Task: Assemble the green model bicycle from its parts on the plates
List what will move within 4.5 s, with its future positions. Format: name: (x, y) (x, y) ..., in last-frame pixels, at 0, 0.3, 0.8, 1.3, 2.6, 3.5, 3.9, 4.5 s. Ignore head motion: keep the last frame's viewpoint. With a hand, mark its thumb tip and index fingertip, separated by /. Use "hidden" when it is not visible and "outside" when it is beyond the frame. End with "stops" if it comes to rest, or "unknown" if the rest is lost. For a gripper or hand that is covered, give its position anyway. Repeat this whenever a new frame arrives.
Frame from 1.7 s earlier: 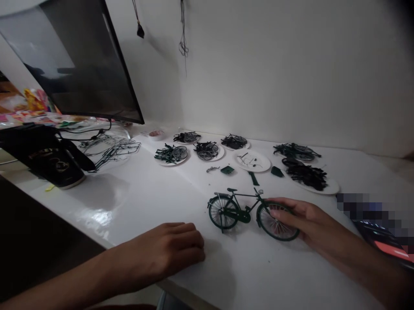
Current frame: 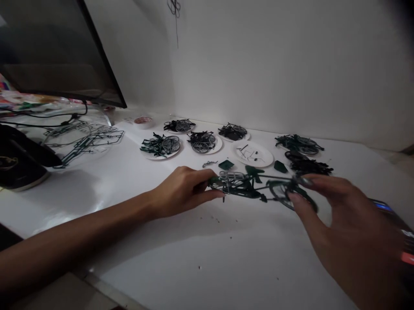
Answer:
green model bicycle: (259, 188) (248, 222) (246, 214) (257, 212) (249, 228) (248, 228) (251, 230) (246, 222)
small black pedal crank: hidden hidden hidden hidden (227, 206) (229, 221) (234, 219) hidden
left hand: (223, 194)/(209, 193) (225, 231)/(220, 233) (234, 258)/(227, 256) (226, 205)/(237, 193) (235, 216)/(239, 198) (240, 233)/(242, 227) (240, 232)/(242, 223) (237, 214)/(242, 213)
right hand: (294, 193)/(301, 185) (273, 193)/(270, 214) (258, 209)/(244, 202) (256, 207)/(252, 192) (244, 217)/(235, 204) (239, 219)/(238, 212) (240, 220)/(238, 208) (240, 220)/(240, 199)

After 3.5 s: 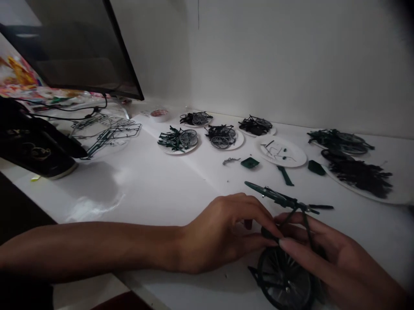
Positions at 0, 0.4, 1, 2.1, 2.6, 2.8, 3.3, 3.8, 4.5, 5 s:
green model bicycle: (289, 243) (295, 247) (286, 236) (280, 248) (266, 251) (267, 254) (271, 251) (282, 253) (276, 254) (274, 254)
small black pedal crank: (268, 233) (273, 232) hidden hidden hidden hidden (255, 219) (264, 224) stops
left hand: (284, 251)/(285, 244) (283, 250)/(283, 237) (276, 225)/(281, 225) (274, 245)/(269, 238) (271, 252)/(264, 247) (271, 252)/(265, 250) (267, 231)/(270, 231) (271, 234)/(276, 233) (267, 234)/(285, 237) (267, 234)/(286, 232)
right hand: (275, 230)/(269, 219) (279, 232)/(270, 216) (279, 233)/(272, 205) unknown

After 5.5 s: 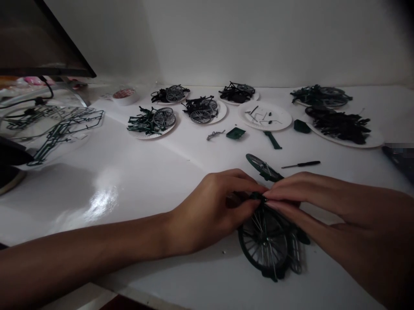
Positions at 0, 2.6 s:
left hand: (260, 203)/(284, 200) (259, 202)/(263, 199)

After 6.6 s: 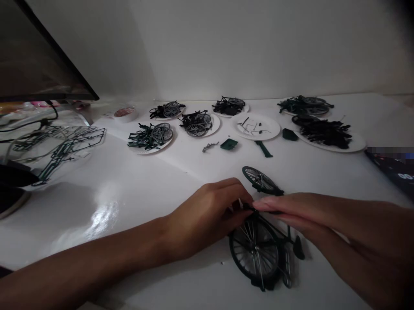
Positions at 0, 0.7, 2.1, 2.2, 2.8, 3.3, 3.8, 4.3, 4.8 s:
green model bicycle: (264, 232) (265, 231) (266, 234) (266, 235) (264, 234) (266, 234) (264, 227) (273, 200) (270, 194)
small black screwdriver: (275, 212) hidden (291, 212) (294, 210) hidden hidden (316, 196) (319, 183) (322, 170)
left hand: (248, 214)/(253, 213) (249, 215)/(257, 214) (249, 216)/(257, 215) (249, 216)/(257, 215) (253, 217)/(260, 214) (253, 217)/(260, 219) (251, 210)/(259, 206) (250, 192)/(249, 185) (251, 197)/(258, 189)

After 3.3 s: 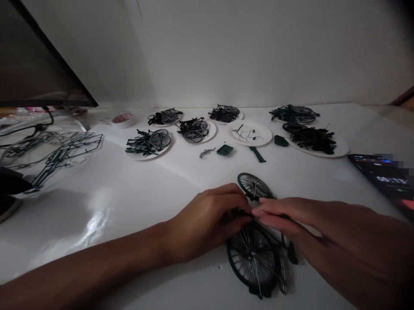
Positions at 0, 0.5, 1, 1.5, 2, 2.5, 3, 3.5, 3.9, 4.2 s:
green model bicycle: (260, 236) (258, 229) (265, 203) (263, 197) (257, 184) (254, 184) (240, 181) (241, 191) (254, 205) (260, 211)
small black screwdriver: hidden (303, 198) (305, 186) (307, 174) (307, 174) (307, 174) (296, 177) (291, 166) (317, 186) (297, 199)
left hand: (248, 220)/(254, 221) (245, 213)/(253, 209) (244, 195)/(244, 189) (246, 200)/(251, 193) (269, 246)/(257, 176) (262, 235)/(257, 191) (250, 200)/(234, 181) (239, 187)/(235, 184) (252, 200)/(241, 188) (253, 206)/(248, 201)
right hand: (267, 211)/(259, 211) (323, 169)/(303, 169) (295, 166)/(286, 177) (272, 184)/(277, 206) (272, 190)/(267, 198) (270, 191)/(265, 196) (302, 181)/(306, 189) (297, 174)/(282, 163) (314, 184)/(314, 170) (297, 199)/(301, 197)

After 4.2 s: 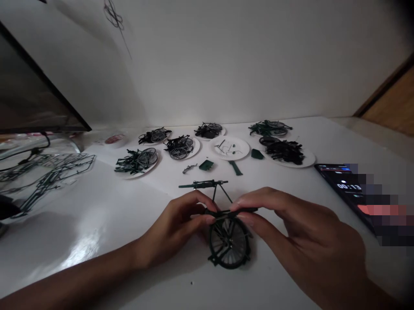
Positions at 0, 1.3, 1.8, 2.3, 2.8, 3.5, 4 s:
green model bicycle: (223, 222) (221, 232) (224, 235) (225, 222) (215, 194) (222, 201) (216, 192)
small black screwdriver: (238, 210) (214, 224) (222, 225) (270, 188) (276, 200) (283, 215) (283, 215)
left hand: (216, 217)/(215, 214) (221, 224)/(216, 226) (222, 228)/(217, 230) (217, 220)/(217, 214) (209, 207)/(214, 204) (189, 211)/(189, 178) (203, 211)/(199, 197)
right hand: (244, 210)/(241, 208) (228, 227)/(219, 228) (219, 223)/(222, 231) (256, 173)/(256, 174) (235, 194)/(235, 196) (230, 201)/(237, 192) (227, 201)/(236, 194)

